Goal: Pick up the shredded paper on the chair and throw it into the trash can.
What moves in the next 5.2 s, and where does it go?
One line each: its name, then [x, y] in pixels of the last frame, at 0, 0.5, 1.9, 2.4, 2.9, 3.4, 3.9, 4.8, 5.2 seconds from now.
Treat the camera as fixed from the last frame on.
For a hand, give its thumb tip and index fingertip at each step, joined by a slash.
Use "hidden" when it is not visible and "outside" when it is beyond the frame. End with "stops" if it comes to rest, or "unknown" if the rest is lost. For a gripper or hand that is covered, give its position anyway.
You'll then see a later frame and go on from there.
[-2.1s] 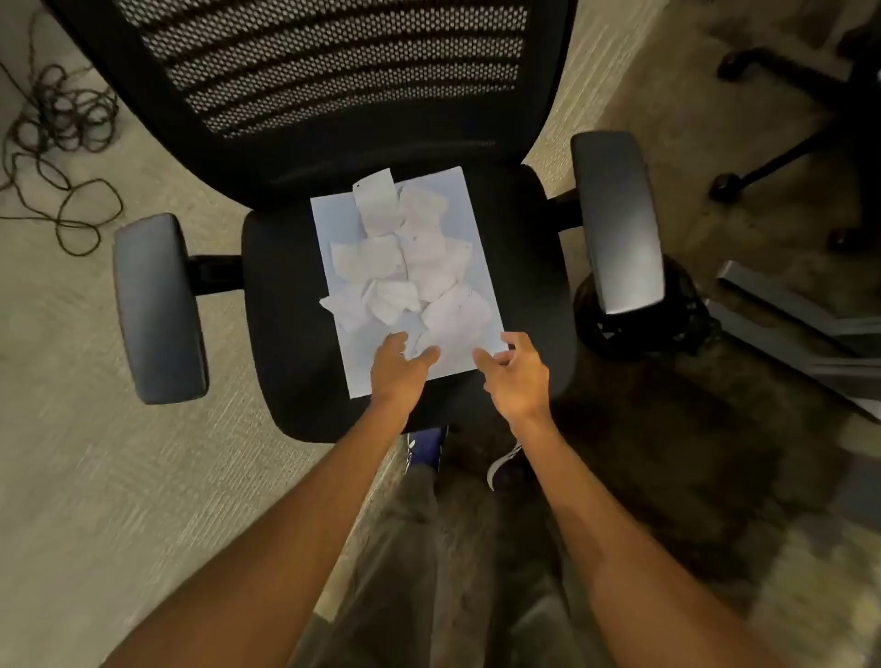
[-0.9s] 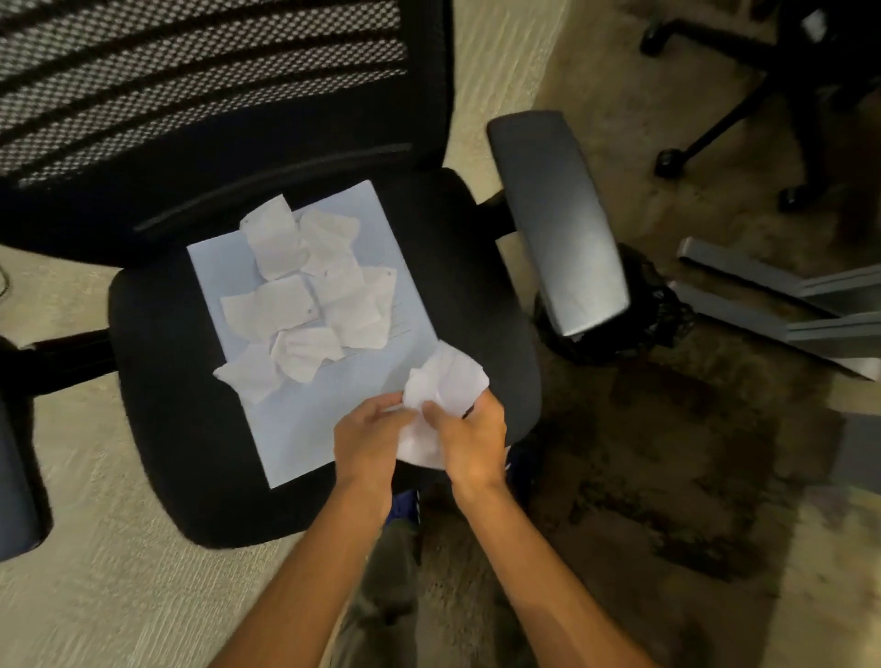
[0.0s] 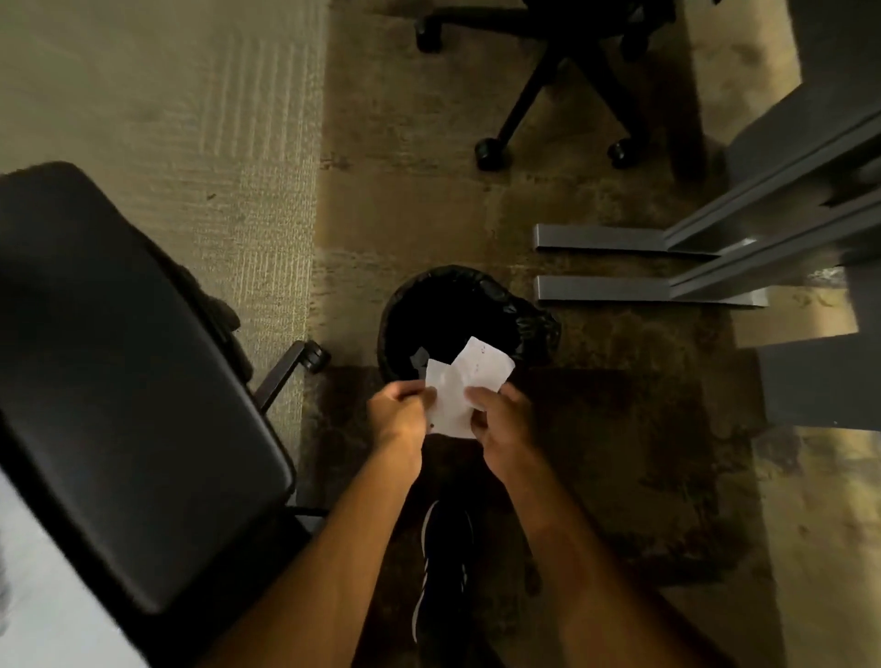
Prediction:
white paper scraps: [464, 386] [434, 359] hidden hidden hidden hidden hidden hidden hidden
white paper scraps: outside outside outside outside outside outside [222, 665] [463, 369] [460, 358]
left hand: [434, 397]/[430, 388] [406, 351]/[410, 361] outside outside outside outside outside [448, 381]/[441, 366] [454, 367]/[434, 346]
right hand: [464, 397]/[470, 378] [487, 373]/[486, 379] outside outside outside outside outside [470, 388]/[475, 375] [473, 369]/[474, 364]

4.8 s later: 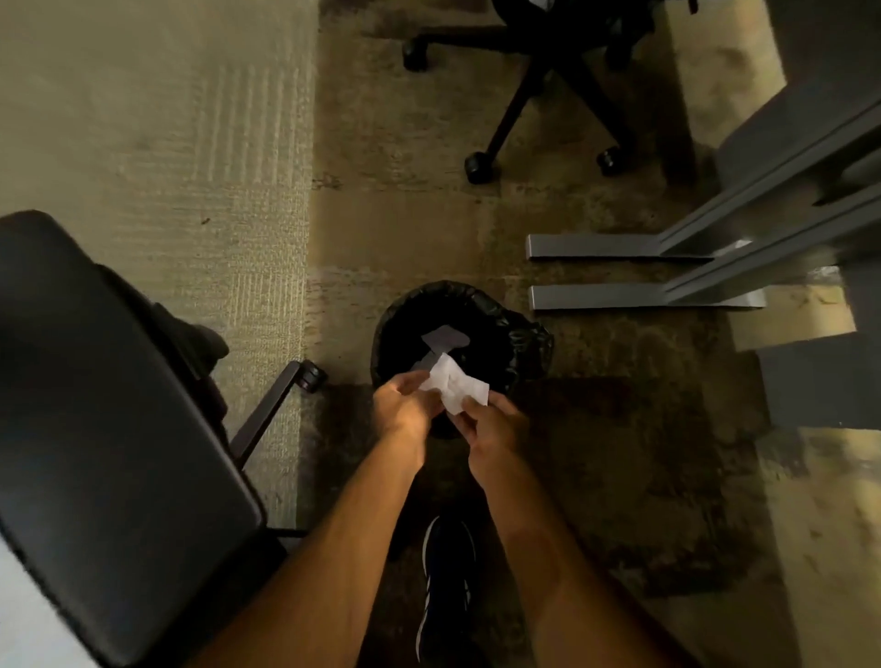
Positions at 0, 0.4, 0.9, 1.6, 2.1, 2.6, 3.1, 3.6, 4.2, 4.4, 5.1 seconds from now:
white paper scraps: [454, 384] [453, 373] [435, 355] [435, 355] [435, 355] [435, 355] [435, 355] [435, 355] [435, 355] [435, 355] hidden
white paper scraps: outside outside outside outside outside outside outside outside [392, 614] [446, 479] [433, 359]
left hand: [438, 399]/[430, 384] [446, 383]/[425, 362] [428, 396]/[430, 376] [260, 655]/[275, 623] outside outside outside outside [361, 644]/[359, 571] [437, 507]/[431, 477] [418, 365]/[420, 372]
right hand: [460, 405]/[466, 391] [464, 384]/[466, 379] [471, 396]/[468, 399] [317, 641]/[284, 652] outside outside outside outside [389, 654]/[414, 610] [449, 505]/[474, 487] [466, 387]/[464, 390]

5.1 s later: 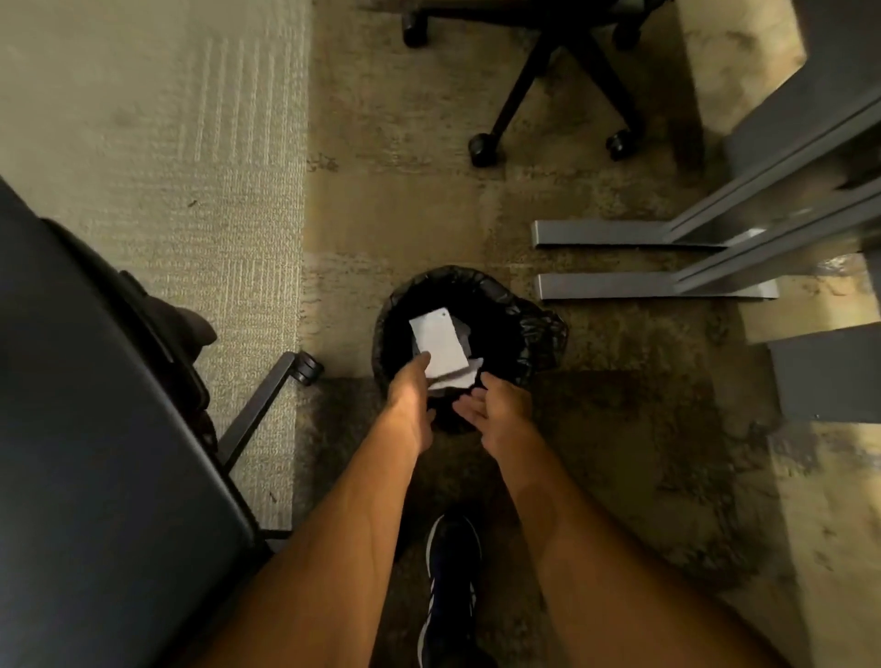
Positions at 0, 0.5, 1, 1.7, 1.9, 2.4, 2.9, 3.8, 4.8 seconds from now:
white paper scraps: [443, 348] [423, 361] [423, 361] [423, 361] [423, 361] [423, 361] [423, 361] [423, 361] hidden
white paper scraps: outside outside outside outside outside outside outside [320, 637] [460, 343]
left hand: [427, 354]/[428, 363] [433, 398]/[424, 387] outside outside outside outside outside outside/[326, 607] [447, 342]/[459, 354]
right hand: [479, 379]/[475, 382] [469, 413]/[461, 399] outside outside outside outside outside outside/[305, 667] [494, 368]/[485, 367]

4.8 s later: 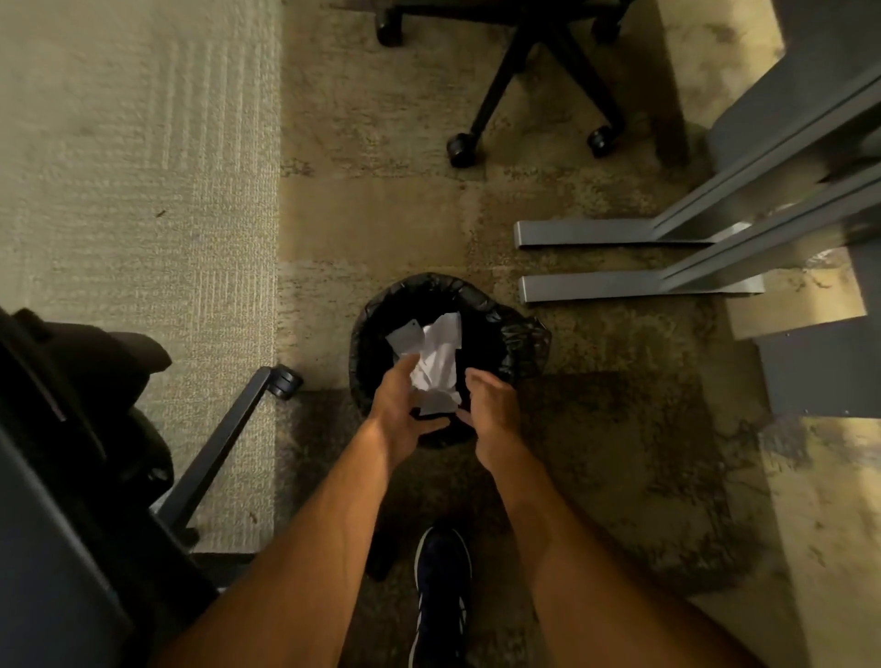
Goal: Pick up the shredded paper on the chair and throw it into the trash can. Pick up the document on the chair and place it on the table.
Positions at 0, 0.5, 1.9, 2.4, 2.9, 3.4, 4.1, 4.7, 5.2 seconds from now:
white paper scraps: [436, 355] [406, 360] hidden hidden hidden hidden hidden hidden hidden
left hand: [421, 356]/[436, 367] [456, 402]/[438, 393] outside outside unknown
right hand: [473, 381]/[463, 379] [457, 404]/[444, 416] outside outside unknown

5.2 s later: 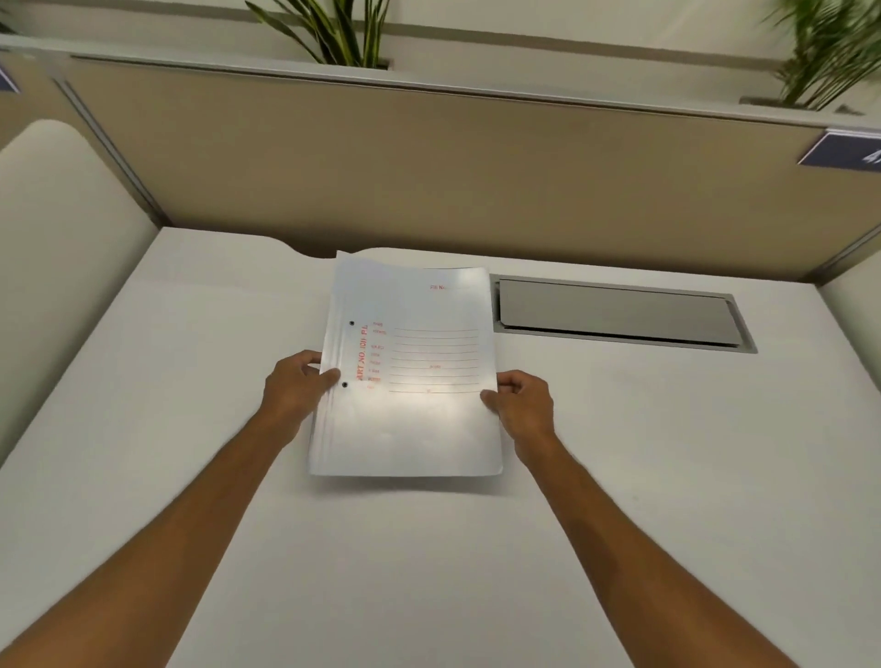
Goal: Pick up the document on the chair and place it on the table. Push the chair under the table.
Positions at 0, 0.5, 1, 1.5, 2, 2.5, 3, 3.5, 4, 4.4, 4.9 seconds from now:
pale blue document folder with red print: [410, 366] [418, 341] stops
left hand: [337, 372]/[328, 363] [358, 336]/[346, 331] [365, 336]/[341, 317] [361, 443]/[337, 407] outside unknown
right hand: [483, 400]/[485, 387] [476, 368]/[485, 363] [483, 352]/[498, 354] [499, 412]/[520, 365] outside/[558, 598] outside unknown

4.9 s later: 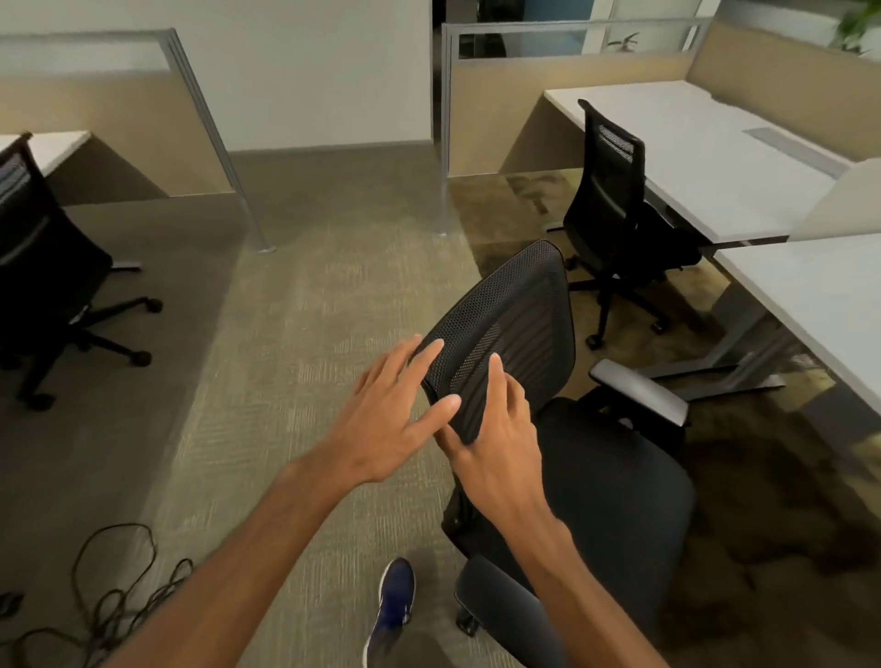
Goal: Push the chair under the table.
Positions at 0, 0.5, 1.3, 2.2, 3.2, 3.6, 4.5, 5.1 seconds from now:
black mesh-back office chair: [544, 441] [531, 434] [538, 446] [576, 465] [712, 570] [794, 601] outside outside
left hand: [453, 396]/[440, 337] [467, 298]/[462, 278] [514, 288]/[518, 248] [541, 336]/[562, 332] [711, 479]/[720, 447] [868, 539]/[835, 488] outside outside
right hand: [437, 415]/[499, 352] [399, 353]/[446, 314] [432, 336]/[486, 315] [482, 387]/[539, 360] [780, 637]/[808, 608] outside outside outside

